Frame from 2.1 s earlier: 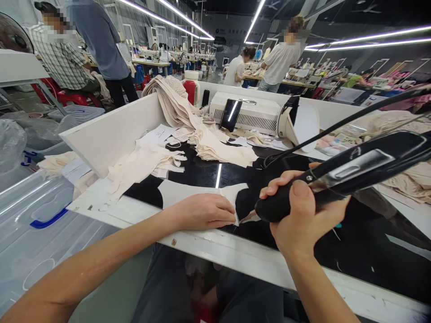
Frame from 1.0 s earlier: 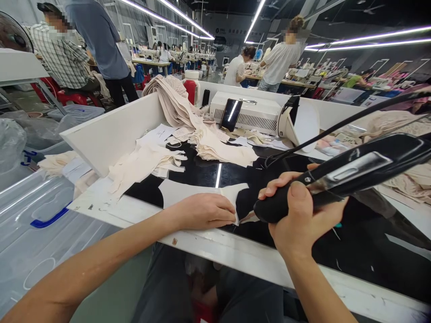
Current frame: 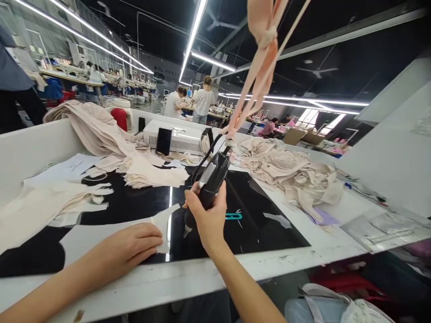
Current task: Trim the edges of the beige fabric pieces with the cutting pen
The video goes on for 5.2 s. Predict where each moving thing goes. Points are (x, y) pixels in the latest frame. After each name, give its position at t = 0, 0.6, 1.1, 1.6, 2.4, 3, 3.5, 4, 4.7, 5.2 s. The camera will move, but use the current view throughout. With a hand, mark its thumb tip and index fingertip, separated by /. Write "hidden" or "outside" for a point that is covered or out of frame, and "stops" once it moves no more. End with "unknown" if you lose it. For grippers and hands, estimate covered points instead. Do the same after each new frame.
black electric cutting pen: (212, 183) (227, 180) (220, 176) (217, 174) (217, 174) (218, 175) (219, 174) (219, 177) (219, 177) (222, 180)
beige fabric piece: (114, 233) (124, 245) stops
left hand: (155, 245)/(164, 249) (166, 232)/(171, 233) (178, 229)/(180, 225) (179, 231)/(181, 226) (178, 229)/(179, 228) (178, 229)/(178, 229) (179, 229)/(179, 228) (178, 230)/(179, 227) (178, 230)/(179, 229) (173, 232)/(172, 236)
right hand: (181, 190)/(201, 186) (203, 180)/(218, 182) (201, 173)/(213, 177) (199, 173)/(211, 173) (200, 174)/(211, 172) (199, 175)/(211, 175) (200, 174)/(212, 173) (200, 178)/(212, 177) (200, 177)/(212, 177) (200, 181)/(214, 179)

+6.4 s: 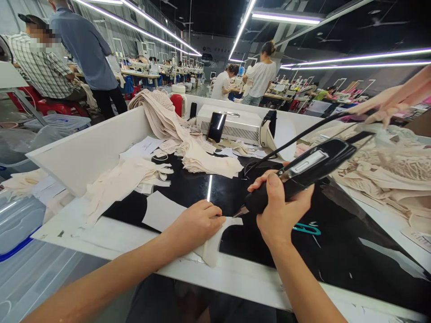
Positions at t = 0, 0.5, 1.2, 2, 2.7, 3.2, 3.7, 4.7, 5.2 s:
black electric cutting pen: (300, 173) (300, 173) (305, 181) (309, 182) (323, 196) (325, 203) (327, 205) (301, 186) (294, 181)
beige fabric piece: (183, 218) (183, 218) (182, 217) (182, 217) (185, 209) (187, 208) (190, 210) (195, 212) (194, 211)
left hand: (217, 219)/(221, 224) (218, 220)/(221, 224) (219, 220)/(222, 224) (220, 221)/(222, 224) (199, 222)/(214, 225) (201, 223)/(213, 229) (221, 250)/(220, 228) (226, 282)/(228, 235) (226, 282)/(229, 235)
right hand: (268, 170)/(283, 170) (266, 171)/(281, 170) (272, 177)/(286, 179) (275, 177)/(291, 178) (275, 189)/(297, 187) (274, 195)/(298, 195) (271, 198)/(298, 196) (264, 181)/(285, 178) (258, 178)/(276, 176)

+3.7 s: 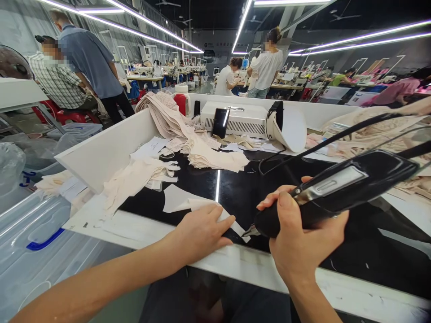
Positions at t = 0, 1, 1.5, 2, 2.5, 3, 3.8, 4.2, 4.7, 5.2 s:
black electric cutting pen: (331, 190) (305, 174) (298, 169) (301, 174) (302, 175) (293, 169) (289, 164) (297, 173) (312, 182) (339, 190)
beige fabric piece: (198, 205) (202, 207) (201, 206) (202, 206) (202, 206) (203, 206) (203, 205) (203, 213) (208, 220) (212, 222)
left hand: (230, 242)/(228, 221) (235, 272)/(237, 227) (236, 272)/(237, 227) (231, 260)/(234, 225) (227, 256)/(230, 229) (226, 260)/(231, 230) (227, 256)/(232, 228) (186, 211)/(209, 213) (207, 213)/(207, 218) (210, 217)/(214, 219)
right hand: (274, 186)/(303, 184) (267, 171)/(290, 167) (261, 168)/(280, 166) (260, 172)/(282, 170) (259, 174)/(284, 169) (255, 168)/(278, 164) (254, 164)/(273, 167) (265, 170)/(284, 172) (280, 178)/(298, 180) (288, 187)/(304, 179)

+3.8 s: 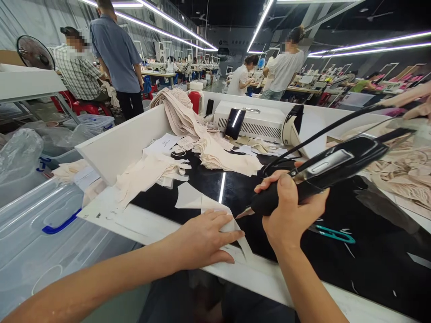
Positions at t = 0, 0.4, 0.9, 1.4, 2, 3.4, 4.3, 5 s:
black electric cutting pen: (318, 174) (327, 185) (345, 196) (382, 209) (349, 198) (348, 197) (330, 183) (319, 180)
beige fabric piece: (211, 206) (210, 214) (216, 222) (219, 225) (219, 221) (214, 211) (213, 217) (213, 217)
left hand: (235, 262)/(241, 233) (193, 211)/(217, 215) (215, 215)/(215, 220) (218, 219)/(222, 221) (218, 219)/(221, 217) (227, 237)/(235, 237) (229, 241)/(239, 239) (229, 240)/(240, 238)
right hand: (277, 171)/(296, 175) (289, 178)/(309, 182) (307, 188)/(325, 192) (320, 199)/(334, 191) (296, 191)/(312, 185) (291, 192)/(309, 186) (283, 182)/(304, 174) (276, 176)/(297, 170)

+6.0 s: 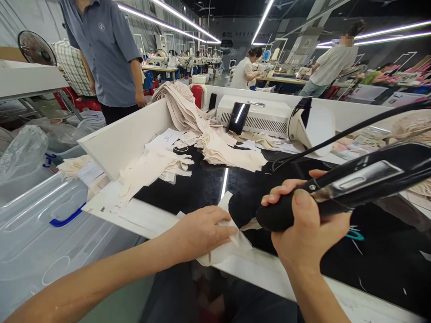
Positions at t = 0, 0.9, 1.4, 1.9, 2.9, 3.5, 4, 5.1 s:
black electric cutting pen: (347, 187) (328, 174) (323, 177) (315, 180) (306, 173) (305, 166) (291, 162) (342, 166)
beige fabric piece: (222, 235) (223, 235) (218, 243) (214, 240) (211, 240) (211, 240) (211, 240) (220, 236)
teal thread snips: (354, 234) (354, 234) (354, 234) (354, 234) (354, 234) (354, 234) (354, 234) (307, 217)
left hand: (230, 236)/(234, 232) (228, 238)/(235, 231) (230, 216)/(232, 216) (220, 212)/(227, 214) (218, 230)/(227, 220) (219, 230)/(228, 219) (219, 230)/(227, 218) (245, 208)/(227, 202)
right hand: (287, 182)/(312, 177) (277, 170)/(301, 165) (277, 173)/(299, 169) (276, 174)/(291, 172) (270, 166)/(281, 171) (267, 160)/(281, 163) (260, 156)/(275, 161) (320, 227)/(311, 212)

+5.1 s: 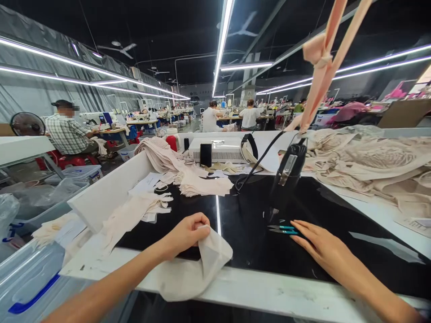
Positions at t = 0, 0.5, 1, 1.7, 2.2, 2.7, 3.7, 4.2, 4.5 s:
beige fabric piece: (202, 266) (204, 270) (207, 274) (203, 284) (207, 294) (198, 298) (202, 292) stops
teal thread snips: (284, 230) (301, 228) (329, 226) (262, 269) (249, 282) (244, 287) (236, 296) stops

